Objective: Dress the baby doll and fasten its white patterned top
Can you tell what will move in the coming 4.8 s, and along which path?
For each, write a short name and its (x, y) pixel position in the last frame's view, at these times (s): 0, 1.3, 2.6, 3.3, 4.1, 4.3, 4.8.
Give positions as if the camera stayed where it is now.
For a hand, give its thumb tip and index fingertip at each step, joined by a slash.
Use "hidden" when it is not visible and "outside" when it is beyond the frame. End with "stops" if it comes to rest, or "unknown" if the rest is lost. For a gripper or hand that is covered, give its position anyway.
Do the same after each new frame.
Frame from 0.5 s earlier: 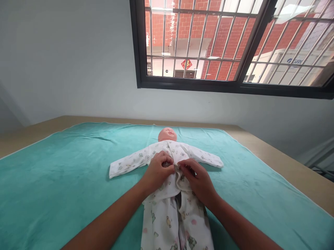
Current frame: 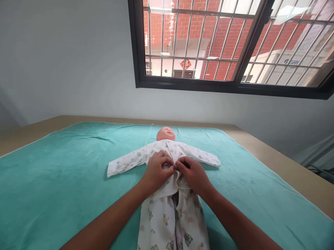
baby doll in white patterned top: (169, 174) (166, 170) stops
left hand: (172, 166)/(174, 168) (160, 153)/(166, 142) (161, 147)/(168, 143) (152, 145)/(157, 142) (117, 158)/(111, 163) (120, 157)/(118, 157) (112, 152)/(109, 144)
right hand: (177, 162)/(177, 168) (173, 143)/(167, 141) (175, 144)/(169, 143) (185, 139)/(181, 135) (215, 159)/(215, 160) (216, 157)/(215, 154) (224, 155)/(225, 154)

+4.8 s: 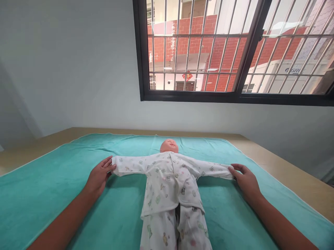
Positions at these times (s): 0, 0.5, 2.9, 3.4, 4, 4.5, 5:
left hand: (117, 165)/(114, 156) (112, 166)/(111, 161) (136, 176)/(138, 166) (137, 176)/(139, 167) (136, 167)/(141, 159) (140, 161)/(141, 154) (139, 165)/(143, 161)

